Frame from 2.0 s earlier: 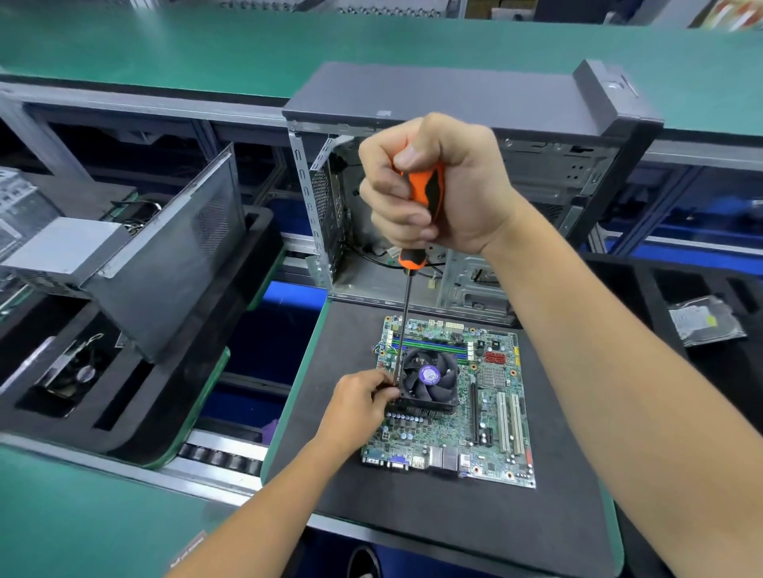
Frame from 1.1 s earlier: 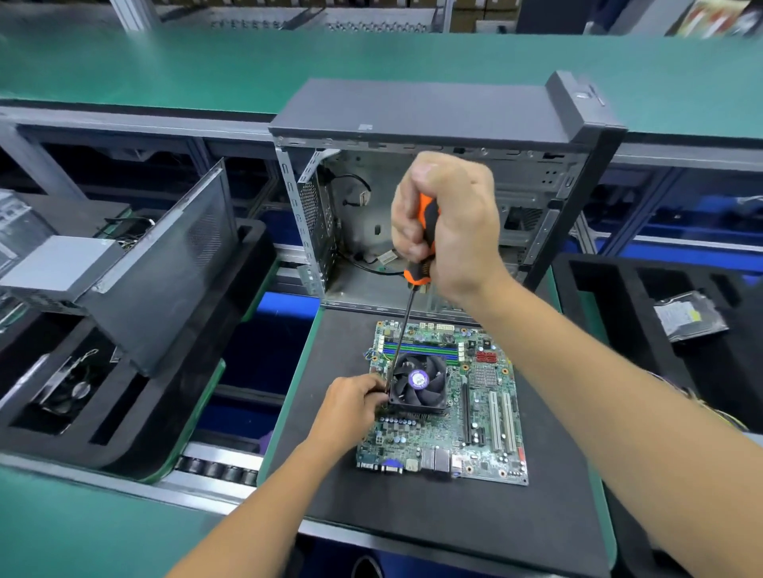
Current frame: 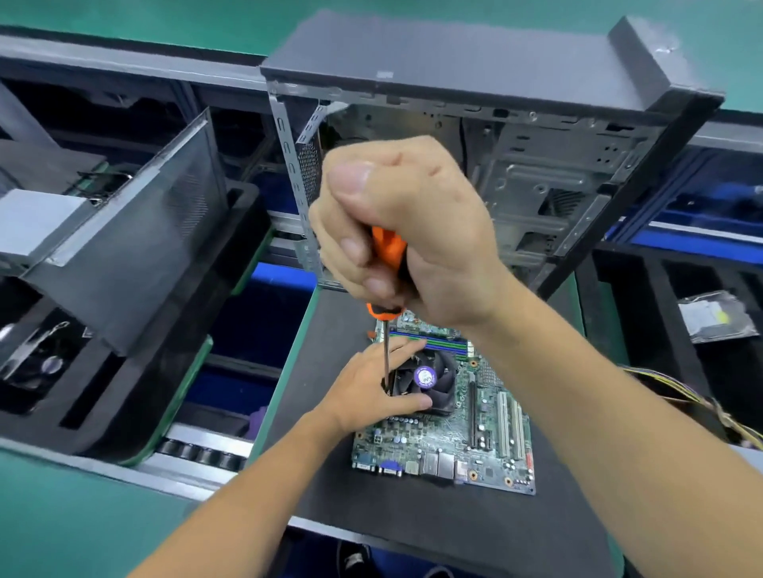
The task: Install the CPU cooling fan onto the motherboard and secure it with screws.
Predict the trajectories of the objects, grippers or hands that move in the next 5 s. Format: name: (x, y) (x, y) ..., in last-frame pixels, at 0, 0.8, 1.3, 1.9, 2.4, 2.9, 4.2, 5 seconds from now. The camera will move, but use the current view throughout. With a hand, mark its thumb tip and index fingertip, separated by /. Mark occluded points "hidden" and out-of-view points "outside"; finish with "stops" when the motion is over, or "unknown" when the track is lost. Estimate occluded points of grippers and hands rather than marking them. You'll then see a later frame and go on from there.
orange and black screwdriver: (385, 309) (420, 269) (417, 277) (414, 285) (396, 261) (406, 266) (433, 268) (423, 241)
left hand: (428, 396)/(425, 341) (431, 399)/(429, 339) (426, 396)/(424, 345) (414, 357)/(412, 308) (458, 282)/(437, 269) (440, 317)/(398, 279) (477, 317)/(433, 288) (476, 263)/(465, 249)
right hand: (320, 191)/(359, 239) (396, 174)/(380, 212) unknown

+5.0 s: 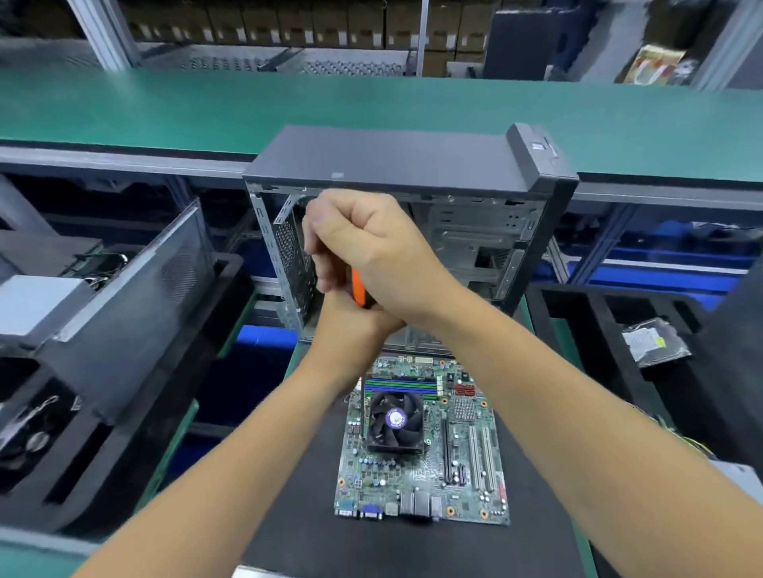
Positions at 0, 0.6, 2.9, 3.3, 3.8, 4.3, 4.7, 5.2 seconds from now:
orange and black screwdriver: (362, 300) (346, 300) (379, 308) (381, 314) (373, 312) (386, 320) (372, 327) (371, 336)
left hand: (408, 313)/(397, 303) (387, 331)/(372, 330) (422, 339)/(417, 338) (409, 319)/(392, 328) (429, 342)/(376, 332) (390, 388)/(402, 369) (395, 345)/(398, 353) (401, 417)/(411, 389)
right hand: (316, 210)/(318, 250) (288, 192)/(295, 247) (333, 187)/(344, 252) (366, 171)/(353, 241) (305, 213)/(329, 265) (376, 176)/(380, 242) (345, 192)/(356, 252) (353, 213)/(357, 281)

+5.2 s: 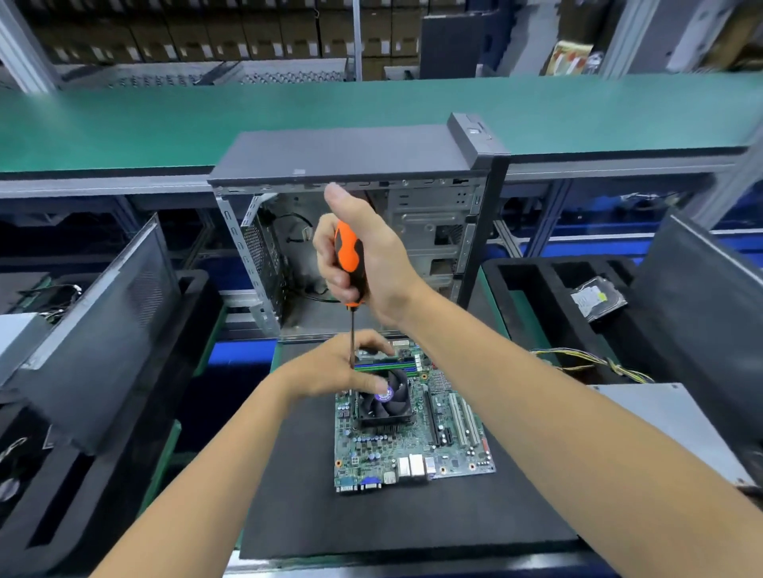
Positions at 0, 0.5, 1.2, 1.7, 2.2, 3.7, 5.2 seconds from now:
orange and black screwdriver: (353, 300) (442, 258) (444, 288) (440, 291) (446, 292) (428, 285) (430, 286)
left hand: (387, 384)/(393, 359) (425, 401)/(418, 396) (419, 396)/(407, 398) (423, 394)/(414, 397) (428, 395)/(413, 398) (430, 403)/(414, 405) (420, 403)/(408, 398)
right hand: (323, 192)/(334, 253) (438, 123)/(432, 201) (436, 178)/(431, 240) (420, 190)/(426, 244) (425, 196)/(430, 250) (416, 178)/(404, 234) (427, 203)/(424, 235)

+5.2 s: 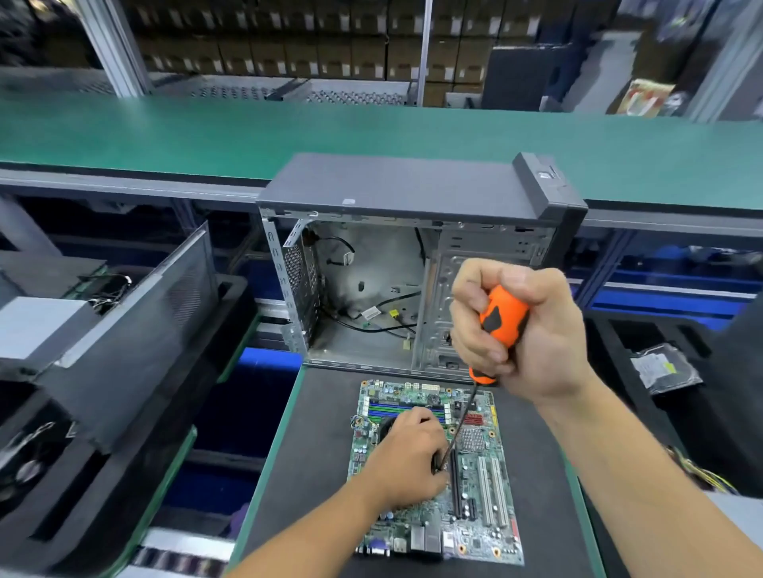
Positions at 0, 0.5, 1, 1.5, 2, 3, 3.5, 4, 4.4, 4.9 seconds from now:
orange and black screwdriver: (483, 373) (453, 377) (423, 290) (381, 311) (388, 308) (396, 304) (391, 302) (391, 298) (385, 305) (380, 304)
left hand: (444, 469)/(431, 460) (442, 475)/(431, 459) (377, 411)/(371, 430) (370, 418)/(371, 427) (362, 423)/(378, 415) (375, 422)/(379, 418) (374, 417)/(371, 422) (364, 428)/(370, 426) (376, 431)/(372, 427) (366, 421)/(370, 426)
right hand: (491, 275)/(481, 308) (455, 276)/(439, 314) (482, 158)/(421, 230) (407, 213)/(374, 265) (414, 210)/(382, 267) (417, 210)/(388, 265) (406, 210)/(380, 263) (403, 203)/(380, 258) (400, 207)/(376, 265) (393, 200)/(368, 260)

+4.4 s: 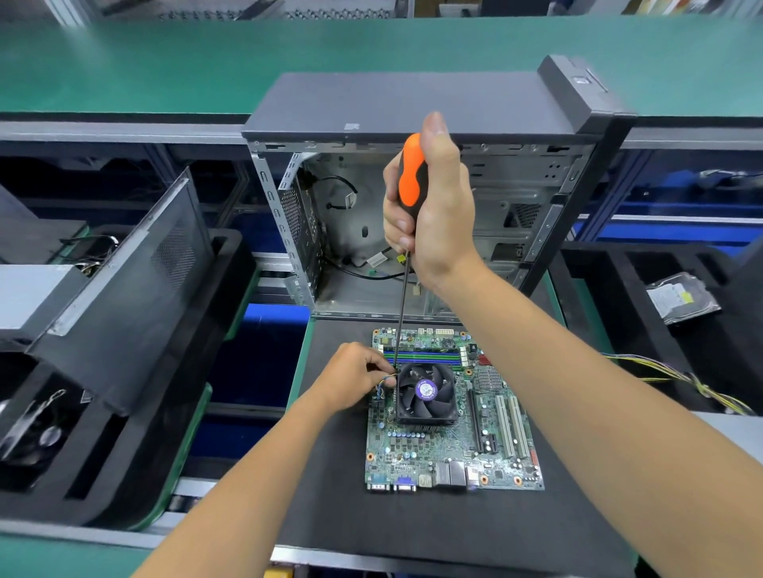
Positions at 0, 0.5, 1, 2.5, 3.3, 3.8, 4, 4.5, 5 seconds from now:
orange and black screwdriver: (409, 244) (404, 243) (421, 242) (412, 253) (406, 258) (396, 259) (396, 260) (387, 228) (395, 232)
left hand: (393, 377)/(389, 374) (383, 368)/(388, 373) (350, 358)/(369, 354) (392, 372)/(383, 381) (393, 370)/(387, 373) (373, 353)/(388, 355) (393, 301)/(425, 251) (434, 250)/(408, 242) (428, 276)/(393, 253)
right hand: (423, 120)/(395, 197) (417, 110)/(388, 191) (447, 105)/(411, 188) (419, 133)/(391, 207) (388, 156)/(389, 153) (380, 151)/(375, 162) (381, 145)/(373, 161) (361, 154)/(350, 155) (333, 118)/(345, 162)

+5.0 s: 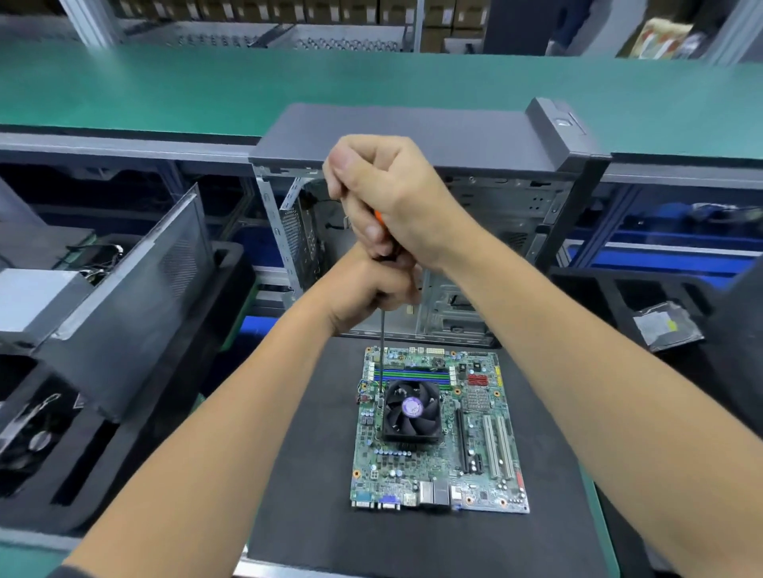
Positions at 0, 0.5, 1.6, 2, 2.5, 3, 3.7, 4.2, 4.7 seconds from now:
orange and black screwdriver: (385, 254) (392, 259) (409, 260) (396, 265) (384, 269) (398, 261) (413, 274) (498, 232) (623, 310)
left hand: (415, 295)/(382, 273) (405, 233)/(405, 248) (448, 269)/(442, 257) (444, 287)/(413, 289) (415, 258)/(408, 269) (428, 309)/(390, 273) (463, 304)/(432, 304) (532, 259)/(507, 257) (654, 342)/(642, 337)
right hand: (332, 151)/(340, 190) (374, 128)/(367, 179) (407, 133)/(398, 177) (320, 180)/(324, 201) (386, 128)/(376, 173) (337, 168)/(352, 213) (381, 157)/(391, 216) (466, 191)/(486, 190) (589, 264)/(633, 277)

